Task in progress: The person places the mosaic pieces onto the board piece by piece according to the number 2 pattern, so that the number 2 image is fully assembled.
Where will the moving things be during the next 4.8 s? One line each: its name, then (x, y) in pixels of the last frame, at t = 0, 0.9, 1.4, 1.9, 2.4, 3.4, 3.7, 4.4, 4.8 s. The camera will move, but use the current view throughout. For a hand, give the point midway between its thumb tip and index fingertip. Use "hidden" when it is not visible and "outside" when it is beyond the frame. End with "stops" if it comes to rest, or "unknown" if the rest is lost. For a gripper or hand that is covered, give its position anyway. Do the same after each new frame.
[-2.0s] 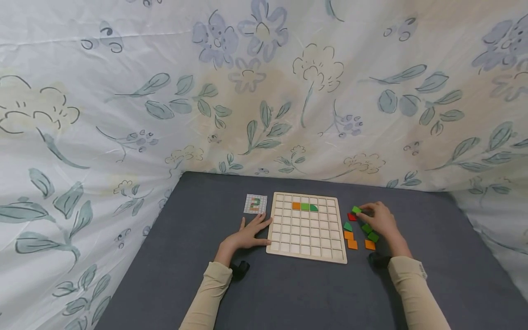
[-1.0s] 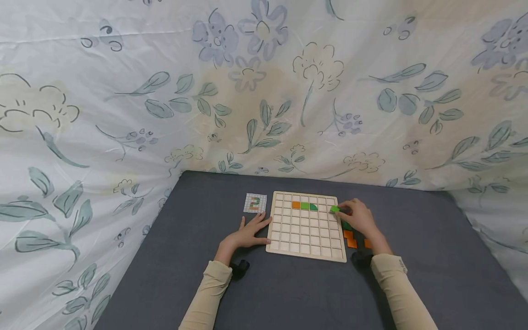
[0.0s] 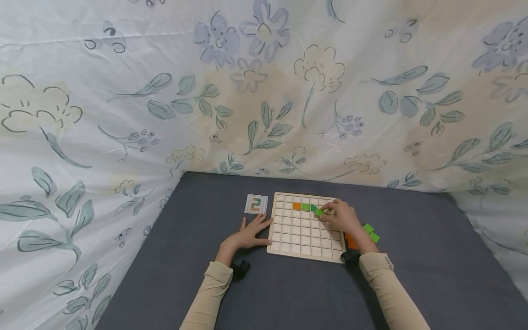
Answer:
right hand: (322, 215) (318, 216) (319, 215) (328, 214) (337, 216) (349, 225) stops

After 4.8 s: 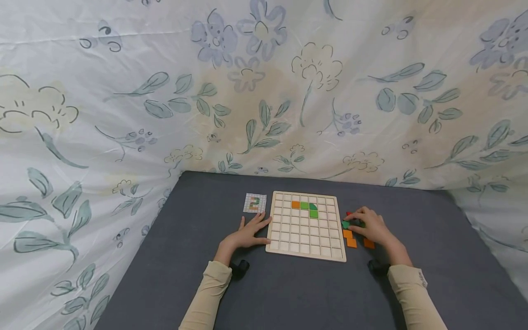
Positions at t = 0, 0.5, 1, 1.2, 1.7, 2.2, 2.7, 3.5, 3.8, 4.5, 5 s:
dark green quarter-circle tile: (346, 225) (346, 224) (345, 221) (343, 220) (333, 220) (323, 219) (317, 219) stops
right hand: (349, 225) (349, 226) (349, 224) (347, 223) (337, 221) (327, 222) (320, 221) stops

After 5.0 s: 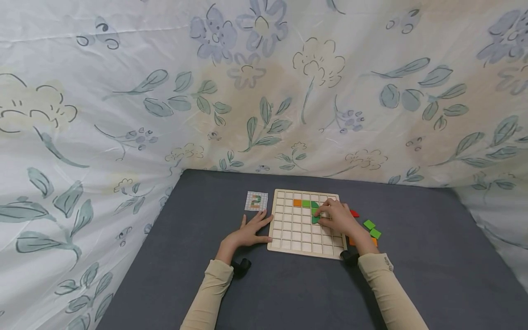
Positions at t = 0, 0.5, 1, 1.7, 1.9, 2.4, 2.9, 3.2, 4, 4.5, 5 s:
light green square tile: (370, 225) (370, 225) (370, 225) (370, 225) (370, 225) (370, 225) (369, 225) (369, 225) (366, 221) (355, 217) (344, 217)
right hand: (318, 221) (326, 220) (337, 220) (353, 222) (358, 222) (367, 224) (372, 227) (374, 228) (371, 222) (360, 219) (347, 219)

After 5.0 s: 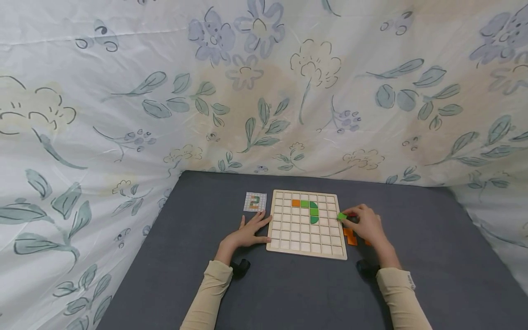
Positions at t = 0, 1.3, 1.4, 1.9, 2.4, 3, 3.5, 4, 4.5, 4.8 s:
light green square tile: (342, 216) (318, 217) (317, 217) (311, 218) (306, 218) stops
right hand: (345, 218) (321, 219) (319, 219) (313, 220) (308, 220) (307, 221) (309, 220) (317, 217) (330, 216) (340, 215)

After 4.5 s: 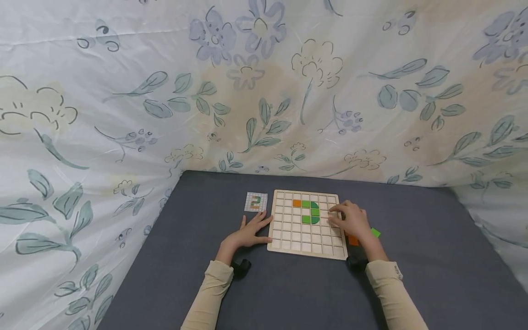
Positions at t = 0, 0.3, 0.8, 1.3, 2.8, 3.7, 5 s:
red quarter-circle tile: (354, 213) (354, 213) (354, 213) (352, 213) (350, 210) (337, 206) (306, 213)
right hand: (331, 216) (341, 216) (353, 217) (359, 220) (359, 212) (342, 207) (310, 214)

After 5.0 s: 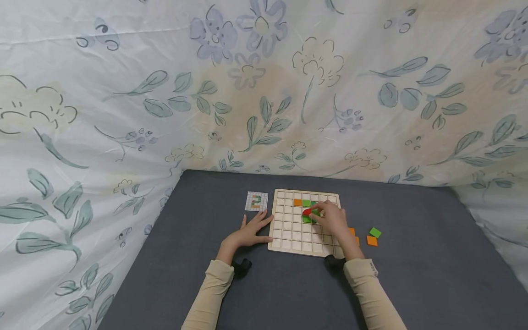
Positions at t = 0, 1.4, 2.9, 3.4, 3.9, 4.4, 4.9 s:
red quarter-circle tile: (307, 212) (298, 218) stops
right hand: (311, 214) (302, 219) (318, 221) (332, 220) (345, 221) (355, 224) (369, 227)

